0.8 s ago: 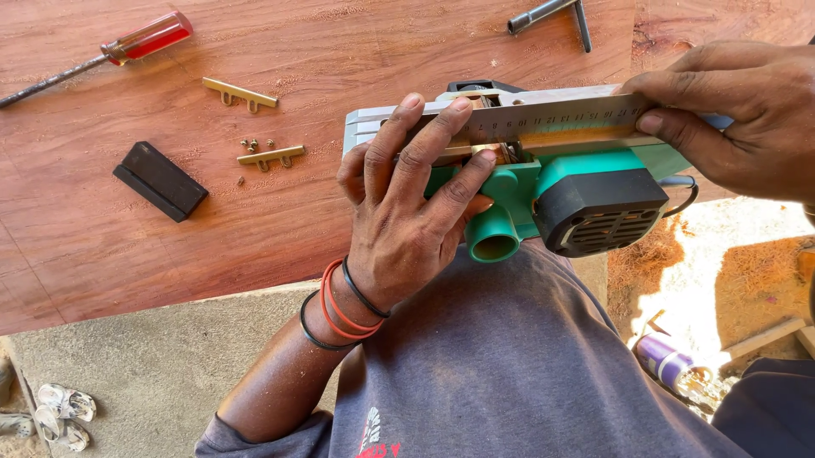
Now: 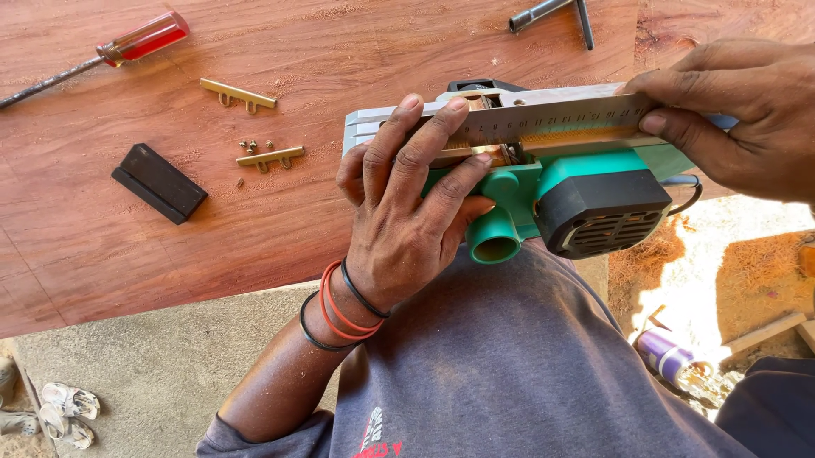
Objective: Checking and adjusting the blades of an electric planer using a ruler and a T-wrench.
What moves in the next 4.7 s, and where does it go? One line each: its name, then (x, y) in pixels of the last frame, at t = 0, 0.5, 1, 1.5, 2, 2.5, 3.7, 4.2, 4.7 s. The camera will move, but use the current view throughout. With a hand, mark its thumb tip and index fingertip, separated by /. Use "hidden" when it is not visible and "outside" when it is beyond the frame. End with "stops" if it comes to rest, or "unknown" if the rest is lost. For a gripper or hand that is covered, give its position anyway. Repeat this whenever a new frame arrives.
steel ruler: (551, 120) (552, 118) (552, 102) (546, 71) (544, 78) (544, 78) (545, 73) stops
right hand: (647, 112)/(635, 87) (649, 112)/(634, 86) (649, 98)/(639, 69) (626, 76)/(616, 52) (623, 78)/(614, 54) (626, 78)/(616, 58) (622, 81)/(610, 75) (623, 79)/(615, 50) (618, 83)/(611, 52)

